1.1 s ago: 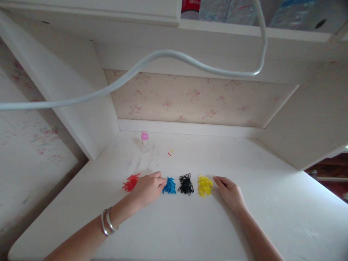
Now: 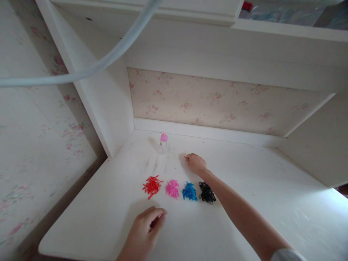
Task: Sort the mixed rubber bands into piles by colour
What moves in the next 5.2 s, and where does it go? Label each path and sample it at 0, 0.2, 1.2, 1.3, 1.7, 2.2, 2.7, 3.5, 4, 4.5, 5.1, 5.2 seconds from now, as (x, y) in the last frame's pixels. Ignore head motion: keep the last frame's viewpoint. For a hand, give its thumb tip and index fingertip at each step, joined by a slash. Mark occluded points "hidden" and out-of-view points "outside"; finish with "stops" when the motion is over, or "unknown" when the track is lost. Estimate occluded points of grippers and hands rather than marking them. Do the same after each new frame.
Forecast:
red rubber band: (185, 157) (178, 159) hidden hidden hidden hidden hidden hidden hidden hidden hidden hidden
yellow rubber band: (190, 155) (190, 155) (190, 155) (190, 155) (191, 156) (224, 182) hidden hidden hidden hidden hidden hidden
left hand: (166, 216)/(170, 219) (166, 215)/(170, 218) (185, 178)/(186, 182) (190, 170)/(190, 171) (192, 157)/(189, 153) (225, 180)/(222, 180) (217, 180)/(216, 186) (169, 210)/(170, 217) (170, 212)/(172, 216) (171, 208)/(172, 215) (193, 160)/(191, 157) (192, 157)/(190, 153)
right hand: (188, 159)/(187, 160) (180, 159)/(179, 161) (228, 186)/(223, 187) (241, 193)/(235, 192) (251, 199)/(244, 199) (252, 200)/(244, 198) (252, 198)/(245, 196) (185, 155)/(185, 156) (180, 164)/(178, 167) (188, 175)/(185, 180) (251, 187)/(246, 185) (248, 187)/(243, 186)

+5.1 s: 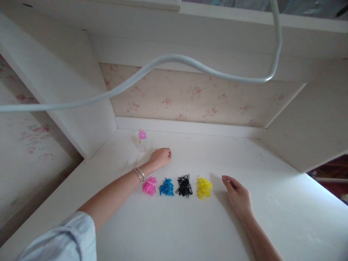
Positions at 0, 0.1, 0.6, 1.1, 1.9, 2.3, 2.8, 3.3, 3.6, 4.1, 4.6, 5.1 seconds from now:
small clear plastic bottle: (143, 144) (143, 144) (143, 144) (143, 144) (143, 144) (144, 153) (146, 167) (149, 189) (138, 208) (141, 212) (139, 222) (148, 209)
pink bottle cap with loop: (142, 135) (142, 135) (142, 135) (142, 135) (142, 135) (141, 143) (141, 159) (159, 178) (147, 189) (160, 196) (165, 205) (172, 190)
left hand: (172, 156)/(170, 153) (172, 153)/(171, 149) (170, 152)/(169, 149) (155, 177)/(156, 180) (136, 173)/(142, 171) (135, 168)/(138, 162) (143, 172)/(139, 164) (151, 207)/(154, 198) (138, 231)/(148, 213) (144, 236)/(156, 218) (143, 215)/(157, 229) (152, 188)/(163, 189)
right hand: (225, 178)/(223, 177) (222, 178)/(220, 177) (222, 177)/(219, 177) (220, 179)/(218, 178) (151, 147)/(150, 141) (134, 140)/(139, 135) (128, 158)/(140, 159) (149, 179)/(155, 187) (148, 202)/(136, 209) (155, 208)/(152, 205) (175, 207)/(162, 224) (177, 193)/(175, 206)

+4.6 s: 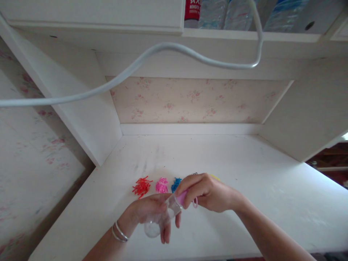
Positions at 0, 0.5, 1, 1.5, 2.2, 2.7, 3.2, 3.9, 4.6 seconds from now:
small clear plastic bottle: (162, 217) (166, 206) (165, 205) (169, 178) (172, 158) stops
pink bottle cap with loop: (183, 199) (187, 185) (195, 169) (227, 167) (228, 172) (228, 171) (225, 172) stops
left hand: (167, 207)/(180, 220) (169, 185)/(179, 186) (167, 197)/(178, 199) (172, 180)/(175, 165) (178, 164)/(175, 154) (176, 168)/(173, 152) (155, 192)/(157, 193) (160, 203)/(159, 194) (158, 194)/(160, 188)
right hand: (194, 198)/(185, 213) (193, 187)/(194, 197) (195, 173)/(202, 182) (224, 168)/(226, 163) (225, 173)/(227, 167) (227, 175)/(227, 167) (235, 178)/(237, 169) (164, 191)/(165, 193) (167, 191)/(168, 195)

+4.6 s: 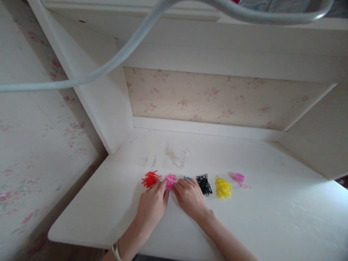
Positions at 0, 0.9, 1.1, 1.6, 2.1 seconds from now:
pink rubber band: hidden (179, 182) (183, 177) (191, 148) hidden
left hand: (167, 190)/(169, 184) (167, 194)/(169, 189) stops
right hand: (176, 188)/(176, 192) (184, 179)/(181, 182) (187, 176)/(184, 179) (196, 146)/(193, 148) (194, 149)/(190, 150)

